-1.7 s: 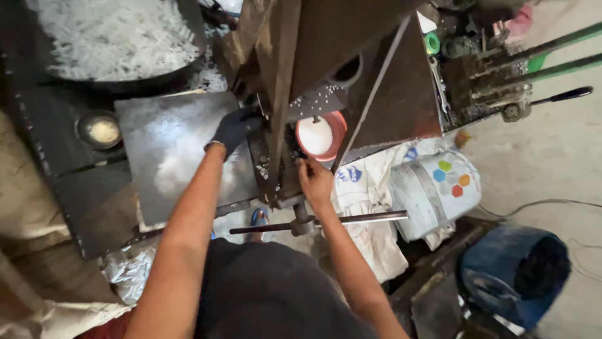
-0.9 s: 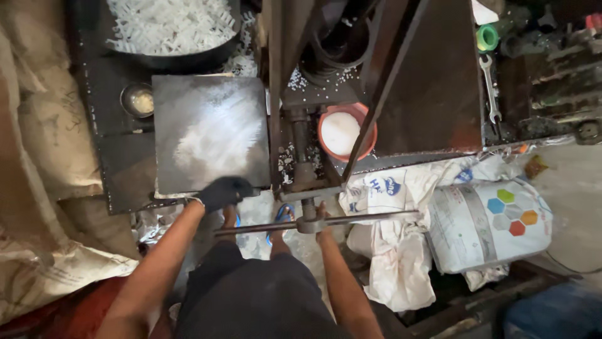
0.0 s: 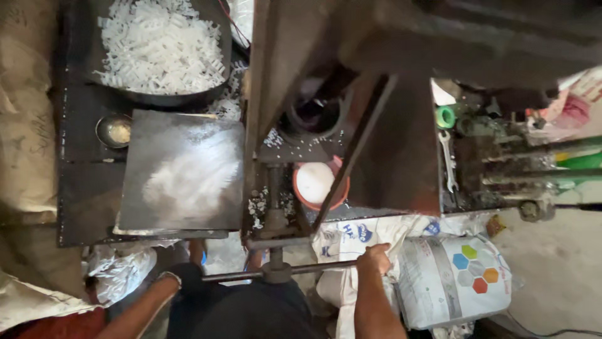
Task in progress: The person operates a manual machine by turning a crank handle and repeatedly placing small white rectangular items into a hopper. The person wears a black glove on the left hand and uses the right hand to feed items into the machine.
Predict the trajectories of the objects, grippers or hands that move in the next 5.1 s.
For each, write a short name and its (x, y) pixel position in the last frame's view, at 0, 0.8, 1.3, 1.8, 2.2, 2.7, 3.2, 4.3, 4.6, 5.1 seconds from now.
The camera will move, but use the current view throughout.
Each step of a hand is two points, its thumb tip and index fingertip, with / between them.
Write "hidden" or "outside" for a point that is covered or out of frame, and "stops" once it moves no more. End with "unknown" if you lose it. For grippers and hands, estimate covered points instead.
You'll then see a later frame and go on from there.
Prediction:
black-grip control lever: (581, 206) (587, 225) hidden hidden hidden hidden hidden hidden hidden hidden
left hand: (196, 287)/(194, 274) (262, 207)/(266, 205) (259, 207)/(264, 211) (261, 209)/(267, 213) (261, 207)/(266, 211) (262, 208)/(267, 212) (260, 207)/(267, 210) (201, 287)/(195, 276) (200, 283)/(192, 276) (207, 276)/(200, 276)
right hand: (385, 242)/(369, 255) outside (583, 142)/(580, 153) (597, 143)/(590, 150) outside (594, 146)/(587, 159) (564, 146)/(566, 156) (412, 246)/(412, 240) (378, 242)/(374, 253) (392, 253)/(381, 263)

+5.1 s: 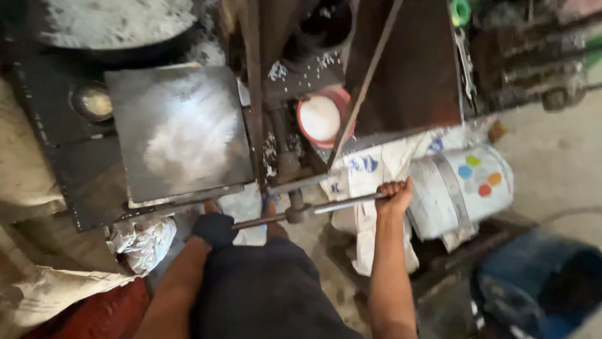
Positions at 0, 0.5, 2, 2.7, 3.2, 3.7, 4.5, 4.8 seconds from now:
steel crank handle bar: (299, 214) (286, 220) (298, 215) stops
metal mold block with pins: (245, 94) (245, 94) hidden (177, 147) stops
flat metal mold plate: hidden hidden hidden hidden hidden hidden (194, 171) (218, 140)
left hand: (235, 229)/(228, 231) (245, 223)/(249, 216) (242, 107)/(229, 92) (184, 164)/(155, 142) (191, 157)/(156, 144) (142, 163)/(149, 159) (201, 203)/(189, 175) (221, 146)/(217, 137)
right hand: (412, 176)/(403, 187) (235, 265)/(231, 263) (277, 100)/(274, 106) (276, 91)/(280, 88) (323, 105)/(318, 104) (245, 178)/(245, 173) (191, 189)/(212, 146) (257, 173)/(264, 180)

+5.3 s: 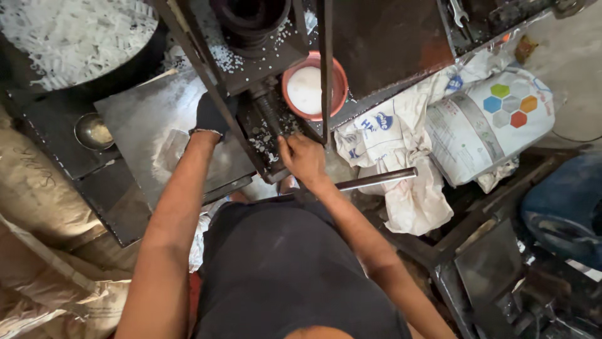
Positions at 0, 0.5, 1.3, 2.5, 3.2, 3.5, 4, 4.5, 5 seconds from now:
metal mold block with pins: (172, 150) (173, 155) (175, 159) (212, 149) (195, 158) (173, 163) (176, 163) (176, 162) (168, 156)
flat metal mold plate: (217, 113) (221, 89) stops
left hand: (234, 96)/(229, 88) (196, 176)/(160, 132) (176, 161)/(173, 124) (224, 159)/(206, 119) (196, 184)/(180, 138) (160, 145)/(154, 133) (158, 143)/(154, 135) (159, 140)/(155, 135) (129, 161)/(135, 153)
right hand: (280, 138)/(291, 148) (282, 136)/(289, 140) (280, 139)/(292, 152) (282, 138)/(291, 148) (279, 146)/(284, 142) (219, 178)/(219, 176) (191, 163)/(193, 170) (197, 166)/(197, 170) (228, 162)/(225, 165)

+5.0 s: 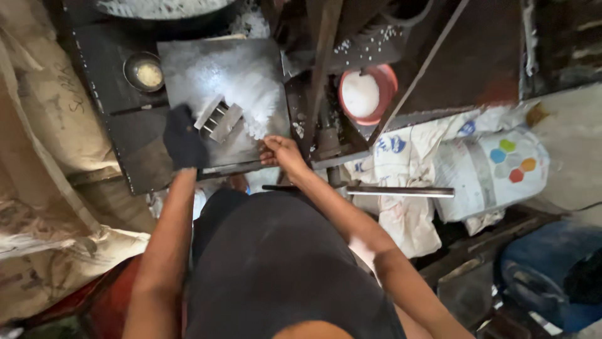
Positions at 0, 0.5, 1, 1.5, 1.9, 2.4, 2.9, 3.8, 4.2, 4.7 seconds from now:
metal mold block with pins: (219, 120) (219, 122) (214, 128) (222, 124) (222, 124) (222, 124) (218, 123) (281, 65) (297, 54) (306, 55)
flat metal mold plate: (302, 70) (302, 70) (302, 70) (302, 70) (280, 101) (254, 140) (217, 139) hidden hidden hidden
left hand: (183, 114)/(188, 108) (228, 151)/(186, 116) (218, 140)/(200, 133) (288, 126)/(275, 110) (300, 87)/(294, 81) (250, 159)/(240, 144) (202, 142)/(185, 131) (284, 76)/(261, 57) (289, 70)/(278, 55) (307, 67)/(297, 59)
right hand: (268, 141)/(263, 144) (218, 86)/(204, 61) (222, 120)/(203, 108) (344, 133)/(345, 133) (346, 131)/(348, 129) (272, 159)/(276, 137) (219, 133)/(233, 117) (340, 127)/(343, 124) (337, 122)/(340, 120) (339, 119)/(341, 117)

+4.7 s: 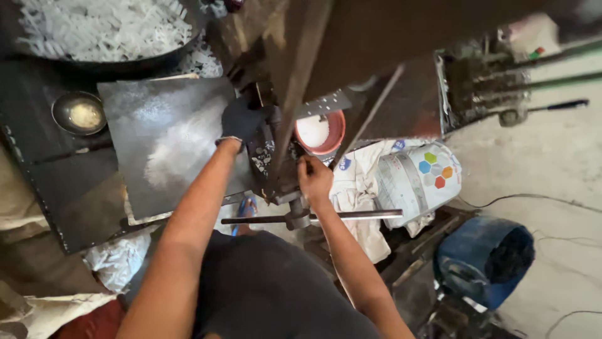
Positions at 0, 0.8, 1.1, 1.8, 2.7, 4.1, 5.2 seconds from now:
steel crank handle bar: (298, 218) (288, 219) (286, 221) (286, 232) (312, 229) stops
black-grip control lever: (564, 105) hidden hidden hidden hidden hidden (569, 141)
metal mold block with pins: (265, 94) (264, 121) stops
left hand: (269, 110)/(258, 100) (225, 191)/(223, 186) (223, 242)/(227, 236) (206, 244)/(207, 230) (290, 170)/(293, 171) stops
right hand: (303, 160)/(304, 157) (302, 202)/(301, 201) (323, 202)/(304, 201) (375, 185)/(363, 196) (599, 111)/outside outside (591, 131)/(580, 140)

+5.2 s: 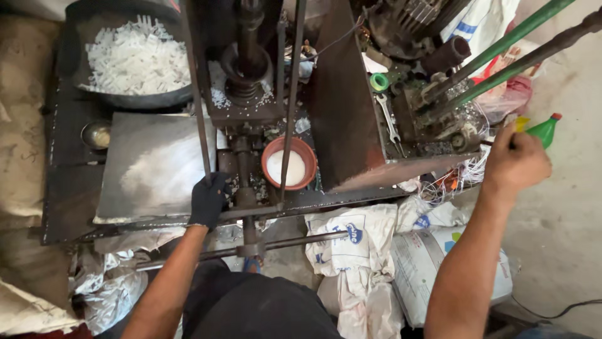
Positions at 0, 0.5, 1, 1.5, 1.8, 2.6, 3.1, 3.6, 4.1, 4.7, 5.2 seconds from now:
black-grip control lever: (499, 145) (501, 151) (498, 152) (518, 132) stops
handful of white plastic granules: hidden hidden hidden hidden hidden (298, 171) (315, 152) (293, 59) (270, 68) (244, 79) (244, 79)
left hand: (224, 175)/(229, 177) (224, 184)/(229, 182) (225, 189)/(231, 185) (223, 189)/(227, 184) (224, 183)/(228, 179) (224, 181)/(230, 179) (225, 188)/(230, 184) (232, 188)/(236, 187) (233, 190)/(237, 188) (230, 190)/(233, 188) (226, 190)/(230, 188)
right hand: (514, 131)/(510, 143) (522, 134)/(516, 151) (525, 137)/(517, 149) (347, 159)/(356, 152) (281, 160)/(282, 155) (299, 155)/(297, 162) (320, 135)/(318, 145) (316, 35)/(302, 48) (307, 24)/(294, 33) (351, 95)/(339, 113) (306, 154)/(307, 154)

